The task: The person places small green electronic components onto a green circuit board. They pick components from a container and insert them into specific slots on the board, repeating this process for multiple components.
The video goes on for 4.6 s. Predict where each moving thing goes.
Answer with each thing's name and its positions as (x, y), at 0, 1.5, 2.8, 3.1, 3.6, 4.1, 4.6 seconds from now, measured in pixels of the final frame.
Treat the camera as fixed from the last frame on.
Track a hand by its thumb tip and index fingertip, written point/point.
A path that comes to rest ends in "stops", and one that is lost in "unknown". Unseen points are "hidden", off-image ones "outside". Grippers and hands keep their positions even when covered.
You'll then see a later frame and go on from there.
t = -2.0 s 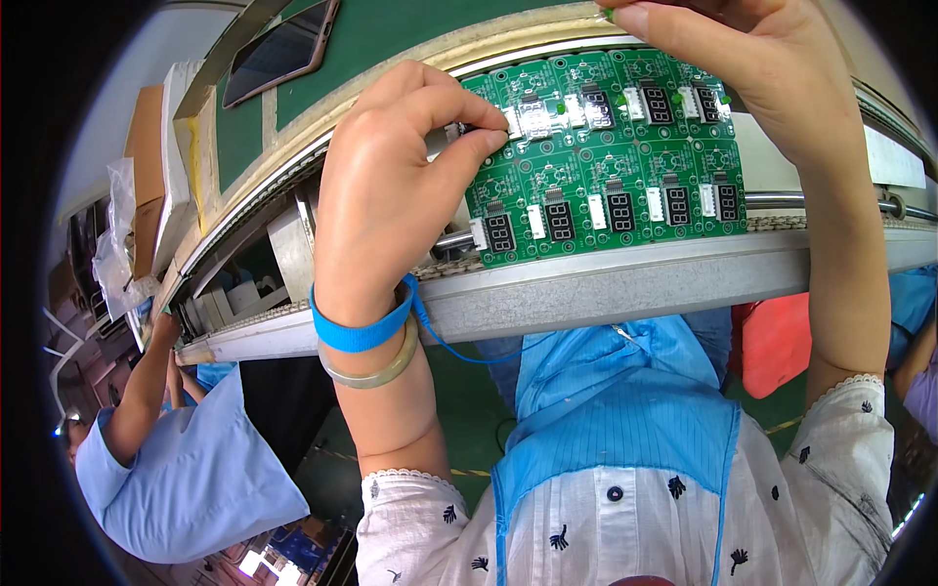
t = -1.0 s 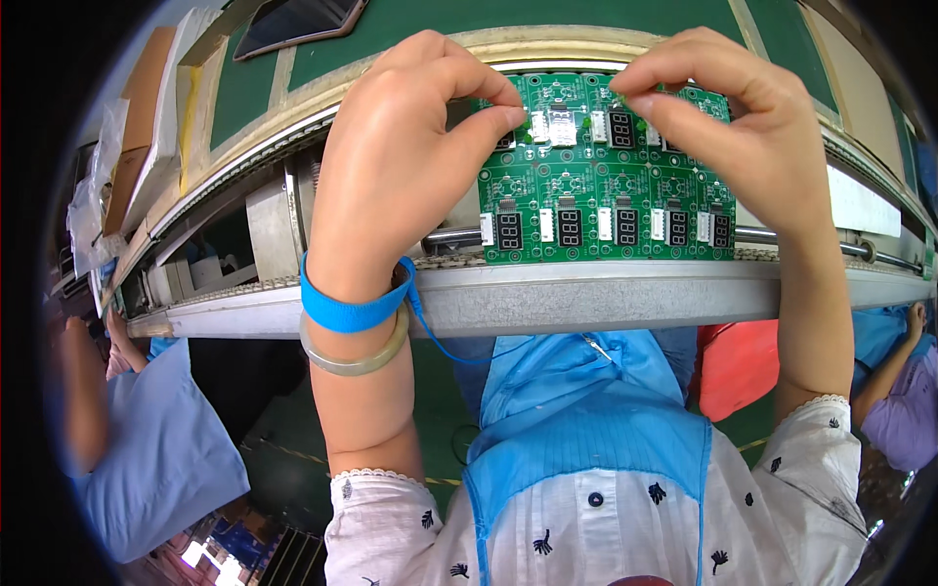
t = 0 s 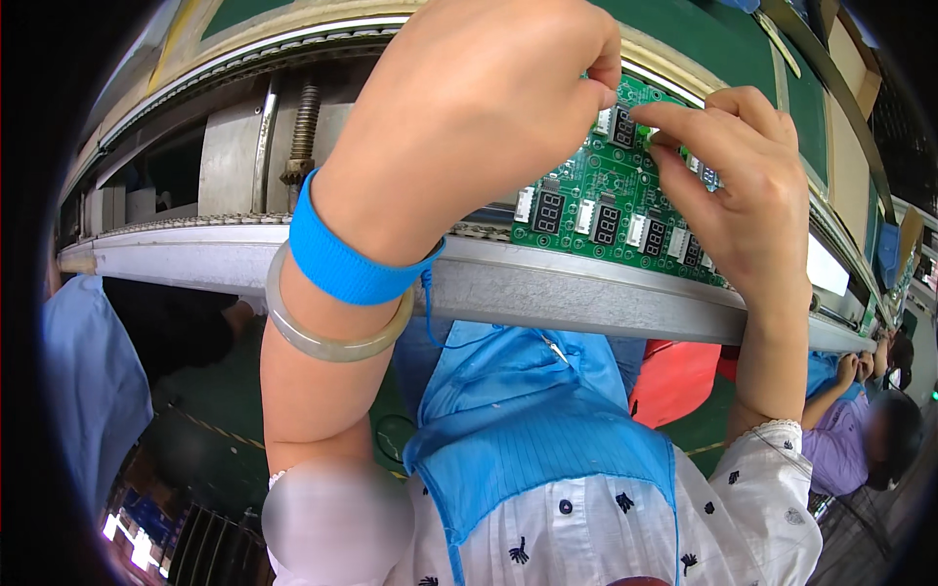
small green LED: (646, 133) (640, 147) (686, 106) (689, 110) (698, 114) (652, 143) (650, 140)
left hand: (606, 84)/(592, 83) (596, 77)/(581, 77) (661, 105)/(650, 100) (661, 109)/(648, 106) (671, 115)/(651, 111) (674, 36)/(652, 59) (690, 37)/(665, 72)
right hand: (670, 154)/(644, 113) (665, 153)/(664, 134) (703, 122)/(713, 97) (698, 129)/(710, 97) (716, 131)/(725, 110) (674, 156)/(675, 139) (669, 151)/(667, 133)

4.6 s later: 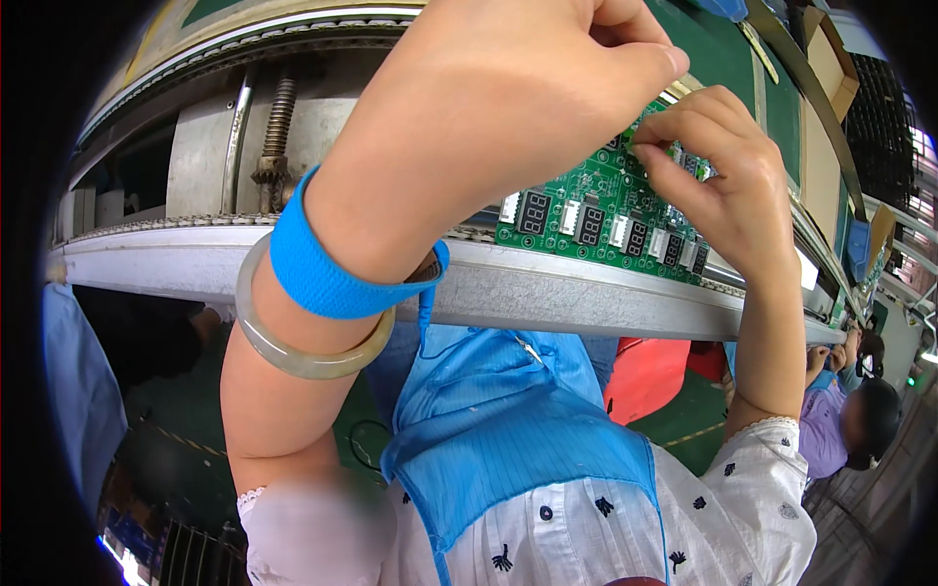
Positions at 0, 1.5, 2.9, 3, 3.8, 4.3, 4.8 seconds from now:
left hand: (692, 47)/(659, 78) (678, 52)/(641, 77) (685, 53)/(653, 78) (699, 48)/(663, 78) (675, 57)/(654, 70) (647, 69)/(628, 63) (646, 70)/(630, 63)
right hand: (650, 153)/(649, 135) (653, 149)/(655, 140) (661, 126)/(671, 101) (704, 120)/(694, 99) (709, 138)/(693, 131) (655, 172)/(655, 158) (633, 174)/(642, 161)

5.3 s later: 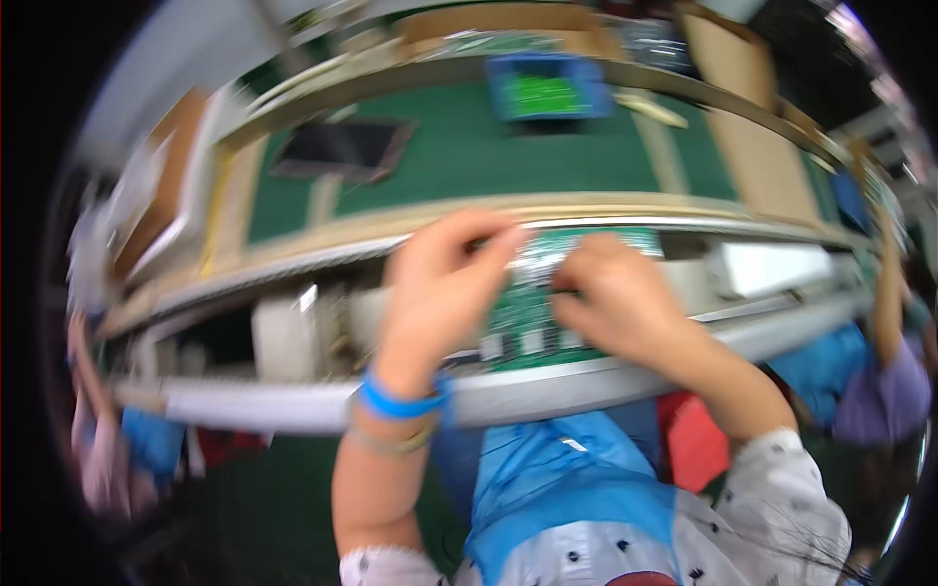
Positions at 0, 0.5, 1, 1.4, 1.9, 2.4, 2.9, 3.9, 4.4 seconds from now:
small green LED: hidden hidden (564, 255) (580, 247) (574, 270) (563, 268) hidden hidden hidden
left hand: (523, 238)/(516, 235) (510, 256)/(525, 262) (545, 255)/(544, 259) (543, 233)/(544, 243) (522, 205)/(528, 225) (540, 185)/(537, 221) (516, 211)/(524, 240) (525, 174)/(514, 179) (510, 89)/(508, 87)
right hand: (566, 302)/(566, 288) (546, 279)/(550, 255) (574, 267)/(571, 247) (588, 255)/(584, 240) (588, 272)/(582, 261) (581, 273)/(572, 260) (585, 269)/(564, 254) (566, 101)/(559, 93) (552, 80)/(550, 80)

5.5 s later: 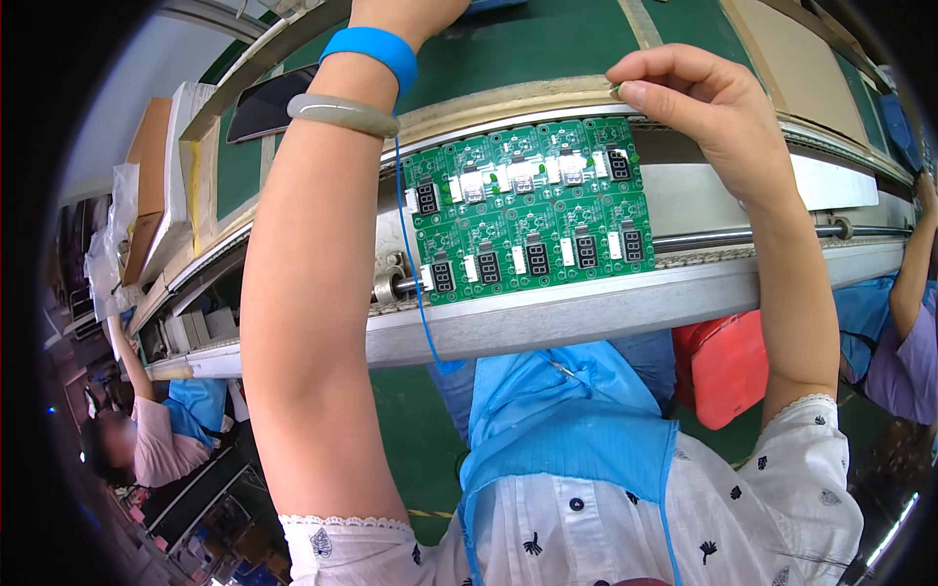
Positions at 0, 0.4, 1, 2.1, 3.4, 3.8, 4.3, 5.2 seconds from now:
small green LED: (614, 89) (614, 96) (612, 121) (592, 163) (593, 172) stops
small green LED: hidden hidden (509, 62) (531, 110) (542, 127) (538, 147) (539, 180) (544, 171)
left hand: outside outside (496, 62)/(509, 45) (512, 114)/(528, 93) (521, 120)/(529, 118) (522, 153)/(526, 134) (512, 174)/(524, 164) (519, 160)/(530, 147)
right hand: (634, 92)/(616, 75) (633, 97)/(614, 79) (631, 122)/(621, 112) (620, 169)/(590, 150) (627, 106)/(617, 80) (632, 94)/(629, 73) (643, 94)/(631, 72) (644, 87)/(632, 68)

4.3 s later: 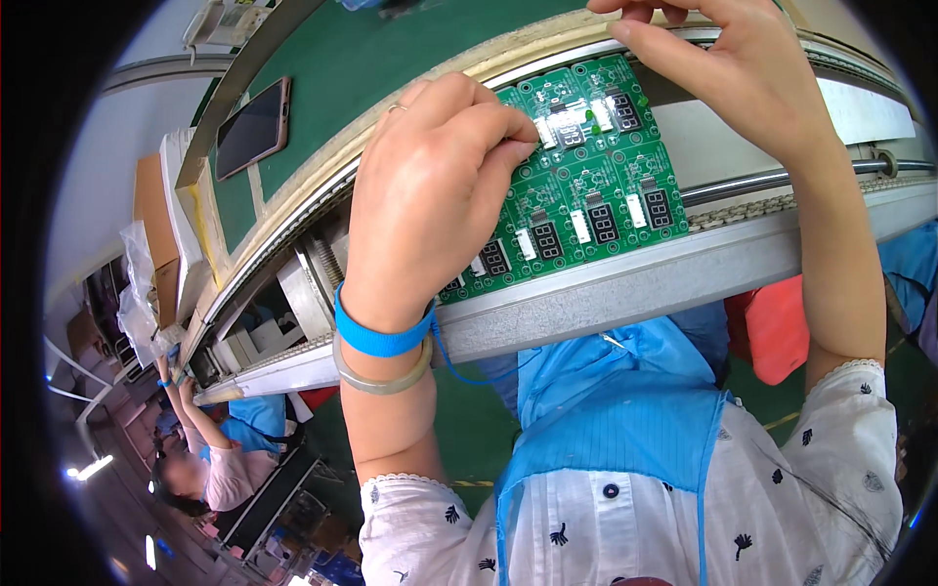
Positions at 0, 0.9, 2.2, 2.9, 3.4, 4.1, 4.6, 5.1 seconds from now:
small green LED: hidden hidden hidden hidden hidden (641, 16) (655, 104) (654, 108)
left hand: (502, 145)/(512, 133) (504, 130)/(511, 112) outside (386, 17)/(420, 2) (381, 65)/(423, 55) (382, 34)/outside (367, 43)/(411, 5) (389, 30)/(424, 3)
right hand: (632, 21)/outside (631, 13)/outside outside (424, 22)/(413, 4) (466, 7)/outside (649, 23)/(629, 7) (676, 114)/(674, 97) (672, 121)/(671, 104)

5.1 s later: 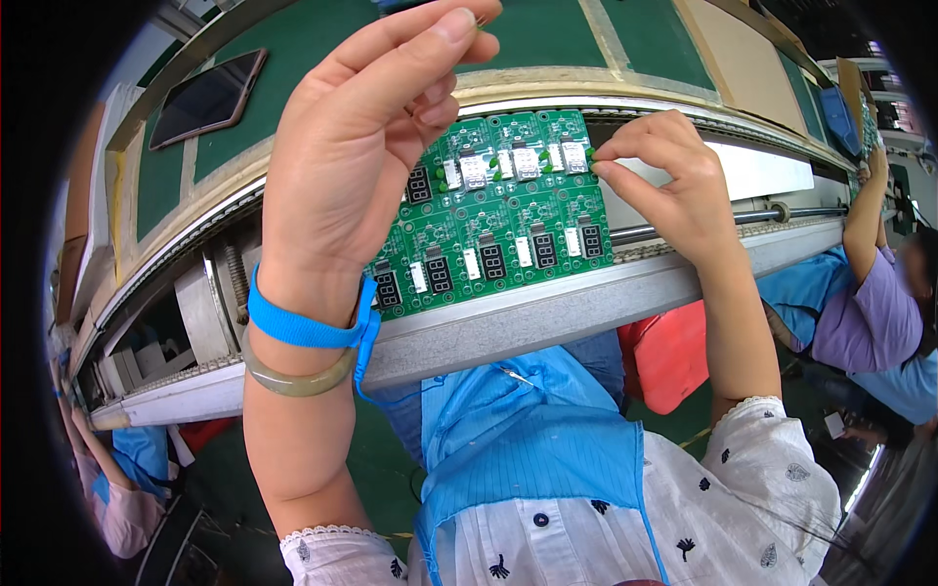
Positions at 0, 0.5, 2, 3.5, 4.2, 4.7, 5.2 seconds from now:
small green LED: (481, 22) hidden outside (348, 147) hidden hidden hidden
small green LED: hidden hidden hidden (416, 148) (407, 205) (453, 194) (455, 194)
left hand: (427, 26)/(456, 17) (342, 66)/(366, 30) outside (332, 163)/(342, 132) (351, 159)/(360, 146) (338, 171)/(350, 147) (338, 171)/(347, 151)
right hand: (605, 171)/(606, 156) outside outside (434, 151)/(407, 124) (440, 195)/(393, 174) (479, 183)/(447, 164) (484, 186)/(450, 159)

